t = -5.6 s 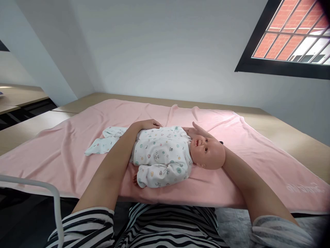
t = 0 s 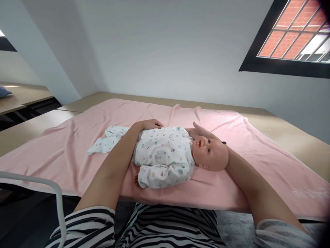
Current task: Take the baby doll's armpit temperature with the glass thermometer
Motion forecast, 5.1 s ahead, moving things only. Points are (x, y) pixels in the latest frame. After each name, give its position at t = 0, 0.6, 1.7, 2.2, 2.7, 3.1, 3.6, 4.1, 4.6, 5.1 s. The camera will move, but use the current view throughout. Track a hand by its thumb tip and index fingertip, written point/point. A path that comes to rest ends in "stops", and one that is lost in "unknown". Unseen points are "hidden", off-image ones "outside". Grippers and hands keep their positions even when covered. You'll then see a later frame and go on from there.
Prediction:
white patterned baby onesie: (160, 155) (160, 155) (158, 163) stops
left hand: (163, 130)/(165, 131) (155, 136)/(157, 136) (143, 178)/(148, 173) (153, 149)/(155, 143) (149, 150)/(153, 143) (158, 130)/(160, 122) (164, 127)/(163, 124) (171, 130)/(175, 130) (170, 130)/(174, 130) (168, 113)/(169, 112)

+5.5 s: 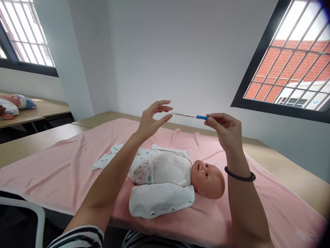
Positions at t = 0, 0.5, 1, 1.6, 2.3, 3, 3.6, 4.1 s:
glass thermometer with blue end: (190, 116) (193, 115) (204, 101) (196, 114) (196, 115) (195, 117) (230, 102) (206, 139)
left hand: (173, 116)/(172, 105) (173, 116)/(171, 111) (179, 105)/(175, 101) (175, 115)/(176, 112) (176, 116)/(175, 113) (177, 117)/(176, 114) (167, 113)/(167, 112) (163, 142)/(158, 141)
right hand: (208, 119)/(208, 116) (214, 119)/(215, 115) (232, 105)/(227, 104) (218, 119)/(217, 115) (216, 121)/(217, 117) (213, 124)/(214, 119) (245, 112)/(239, 112) (211, 139)/(213, 139)

